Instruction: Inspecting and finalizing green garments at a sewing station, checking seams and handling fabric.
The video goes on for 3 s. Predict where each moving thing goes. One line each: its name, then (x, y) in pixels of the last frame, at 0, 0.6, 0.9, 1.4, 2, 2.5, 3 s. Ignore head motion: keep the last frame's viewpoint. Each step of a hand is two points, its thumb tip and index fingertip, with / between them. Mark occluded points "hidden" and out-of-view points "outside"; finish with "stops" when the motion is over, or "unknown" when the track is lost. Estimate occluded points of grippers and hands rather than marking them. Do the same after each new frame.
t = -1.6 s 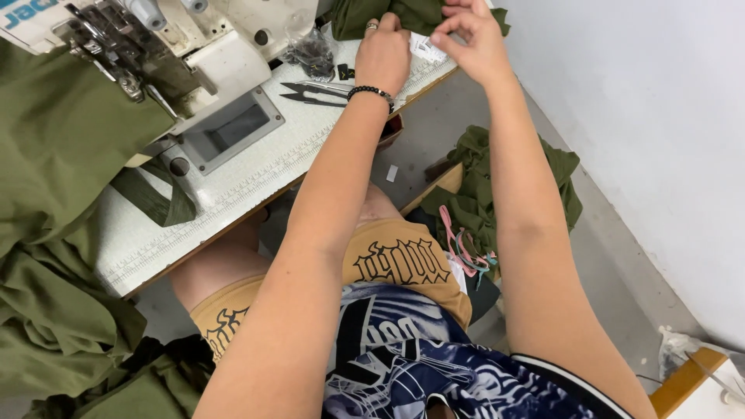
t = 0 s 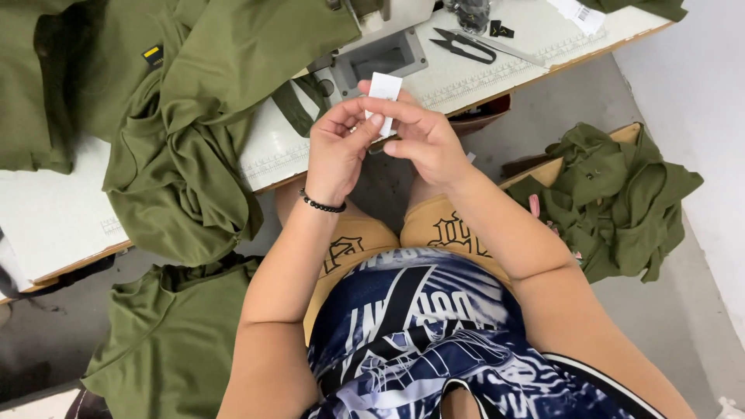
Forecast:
white care label: (382, 100) (368, 40) (353, 3) stops
left hand: (380, 116)/(375, 102) (350, 53)/(354, 37) (337, 66)/(323, 68) (335, 58)/(323, 66) (337, 56)/(326, 71) (338, 56)/(327, 75) (343, 65)/(327, 67)

